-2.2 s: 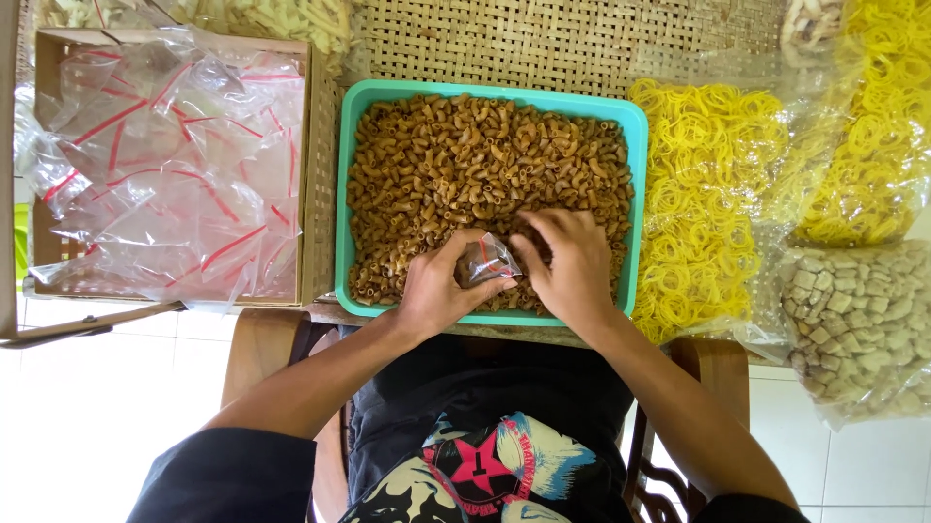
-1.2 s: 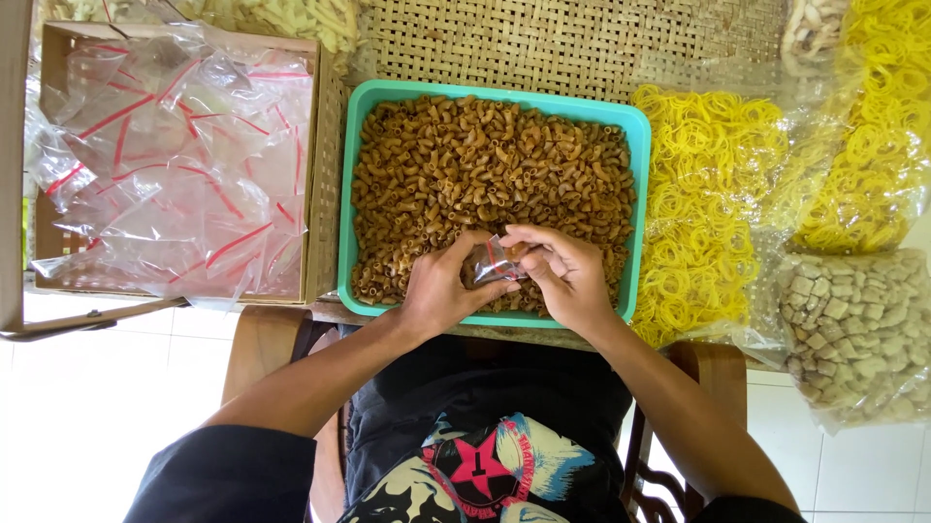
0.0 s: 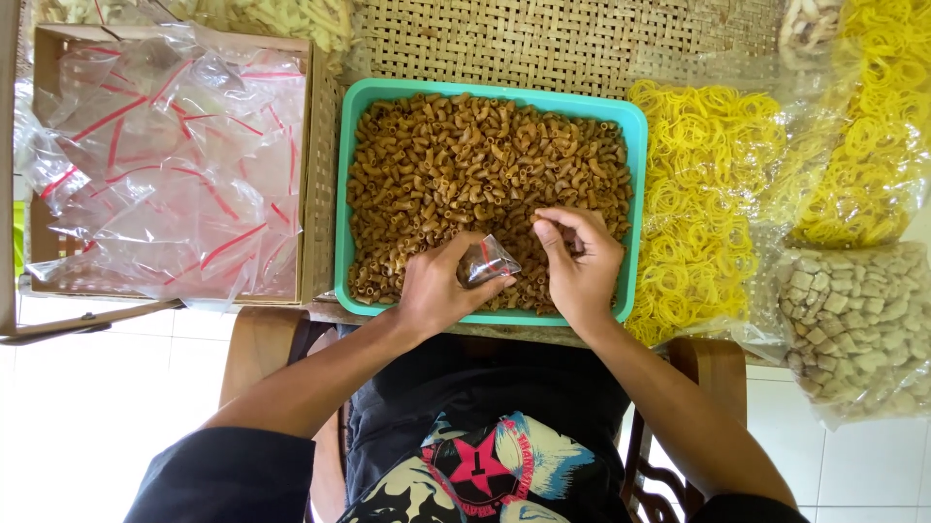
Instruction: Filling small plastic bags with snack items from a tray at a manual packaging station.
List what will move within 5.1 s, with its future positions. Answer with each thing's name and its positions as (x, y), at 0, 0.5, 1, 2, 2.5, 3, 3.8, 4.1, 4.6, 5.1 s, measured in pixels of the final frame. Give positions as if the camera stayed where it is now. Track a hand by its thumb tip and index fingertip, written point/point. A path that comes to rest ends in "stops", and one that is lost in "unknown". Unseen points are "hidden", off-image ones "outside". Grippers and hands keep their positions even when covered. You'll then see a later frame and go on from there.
left hand: (505, 278)/(485, 243) (506, 279)/(487, 241) (506, 278)/(488, 240) (509, 282)/(487, 247) (507, 282)/(486, 245) (511, 280)/(485, 245) (510, 271)/(503, 235) (502, 269)/(495, 240) (492, 251)/(498, 243) (486, 240)/(494, 235)
right hand: (542, 219)/(535, 213) (515, 259)/(507, 223) (532, 225)/(526, 213) (507, 246)/(504, 239) (520, 235)/(510, 220) (519, 236)/(513, 226) (512, 261)/(502, 247) (518, 264)/(509, 244) (516, 252)/(517, 233) (517, 241)/(507, 240)

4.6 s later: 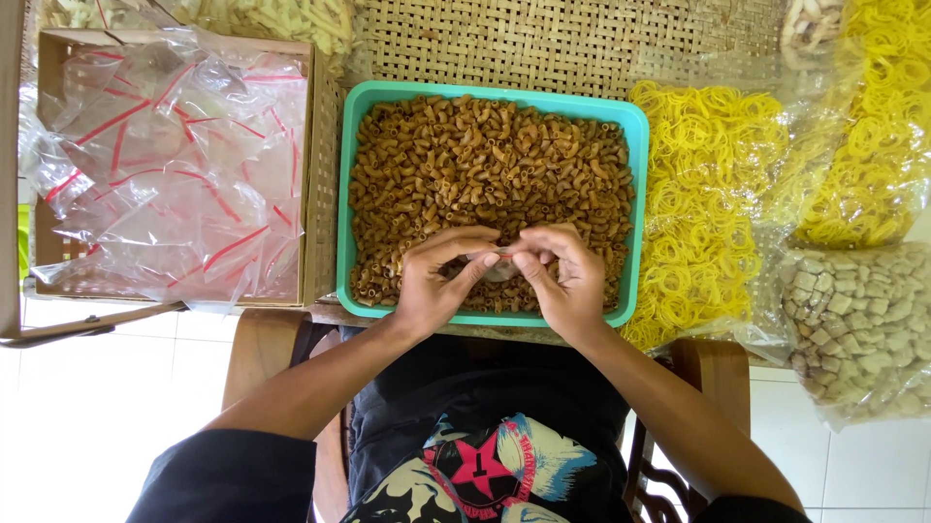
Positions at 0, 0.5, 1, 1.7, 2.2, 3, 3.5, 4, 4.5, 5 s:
small clear zip bag with red seal: (498, 266) (498, 265) (498, 261) outside outside outside outside stops
left hand: (494, 254)/(499, 246) (488, 243)/(495, 238) (480, 237)/(487, 233) outside outside outside outside (299, 79)/(303, 83) (260, 189)/(276, 161) (267, 144)/(272, 118)
right hand: (517, 254)/(518, 236) (518, 244)/(509, 243) (522, 239)/(509, 242) (555, 213)/(528, 222) (530, 222)/(510, 227) (516, 203)/(508, 217) (510, 234)/(502, 237) (495, 268)/(493, 255) (487, 272)/(483, 258) (498, 252)/(489, 244)

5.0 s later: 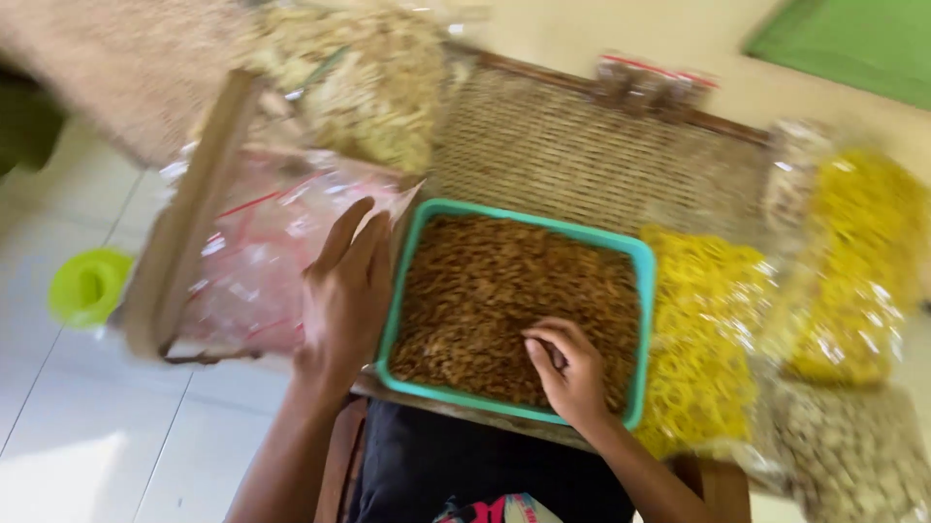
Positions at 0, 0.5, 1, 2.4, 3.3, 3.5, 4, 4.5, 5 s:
small clear zip bag with red seal: (390, 211) (542, 304) (528, 324) (525, 354) (527, 353) (526, 340) (532, 348) (529, 338) (531, 347)
left hand: (388, 236)/(395, 220) (520, 334)/(547, 325) (552, 367)/(545, 346) (543, 375)/(533, 336) (548, 378)/(538, 326) (549, 373)/(539, 308) (552, 380)/(540, 325) (548, 377)/(538, 312) (548, 374)/(536, 315)
right hand: (532, 340)/(523, 333) (568, 331)/(551, 330) (550, 343)/(548, 341) (529, 368)/(528, 360) (566, 324)/(573, 311) (561, 326)/(566, 314) (572, 341)/(565, 320) (555, 365)/(547, 342) (561, 327)/(578, 302)

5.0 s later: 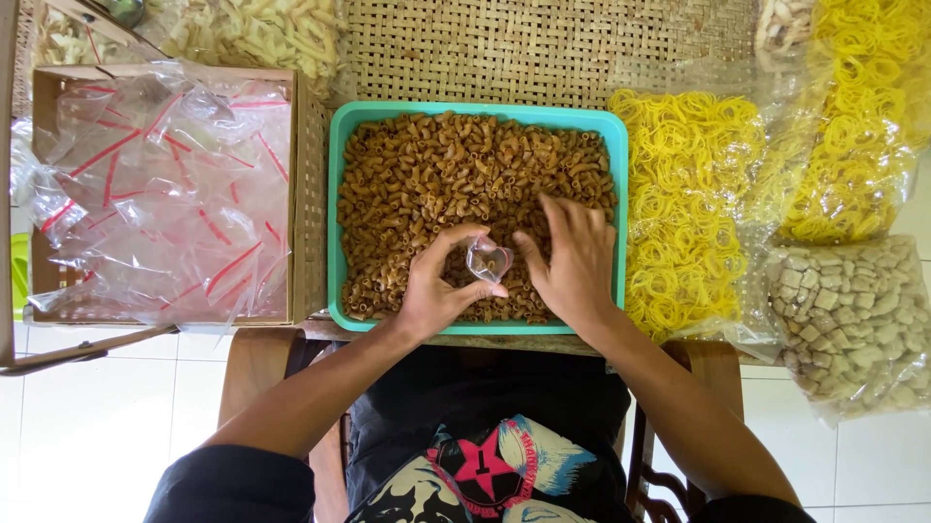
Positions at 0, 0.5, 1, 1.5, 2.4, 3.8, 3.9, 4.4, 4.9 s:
right hand: (518, 232)/(534, 198) (519, 232)/(516, 224) (519, 257)/(509, 227) (508, 249)/(512, 226) (509, 253)/(511, 215) (505, 257)/(498, 246) (506, 249)/(502, 241) (524, 266)/(506, 243) (504, 266)/(498, 249)

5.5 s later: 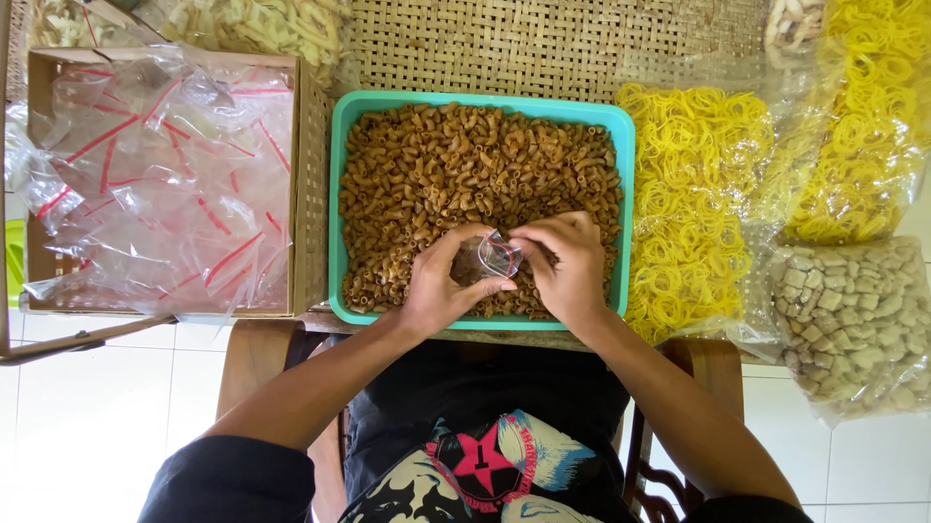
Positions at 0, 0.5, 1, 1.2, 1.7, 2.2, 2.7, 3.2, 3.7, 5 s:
right hand: (520, 240)/(514, 235) (517, 252)/(509, 249) (513, 251)/(508, 226) (515, 259)/(506, 244) (518, 253)/(510, 240) (506, 264)/(500, 247) (539, 234)/(533, 225) (511, 259)/(513, 223) (512, 253)/(504, 240) (516, 247)/(509, 243)

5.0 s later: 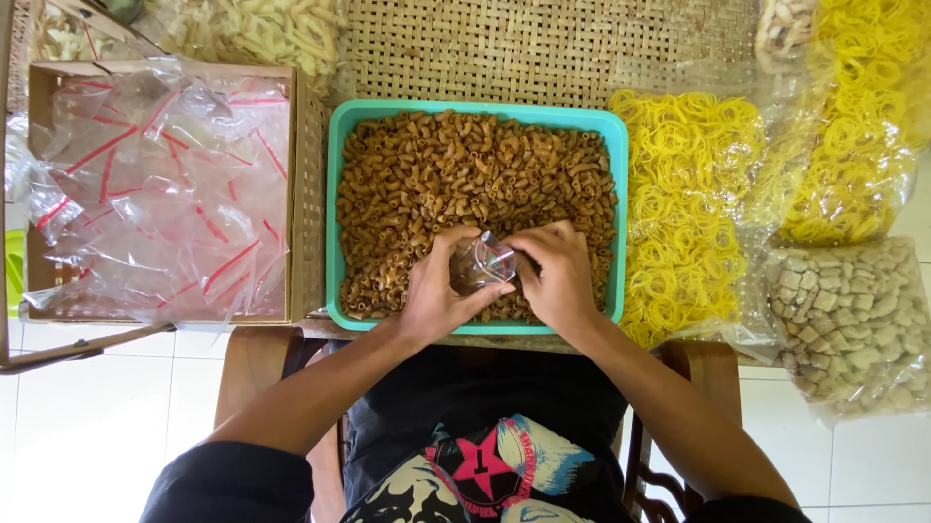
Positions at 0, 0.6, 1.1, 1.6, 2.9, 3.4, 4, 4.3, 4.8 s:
right hand: (512, 250)/(505, 245) (533, 243)/(519, 222) (492, 267)/(493, 258) (487, 274)/(493, 260) (501, 268)/(499, 252) (526, 239)/(520, 231) (522, 234)/(510, 223) (494, 265)/(494, 253) (498, 259)/(495, 250)

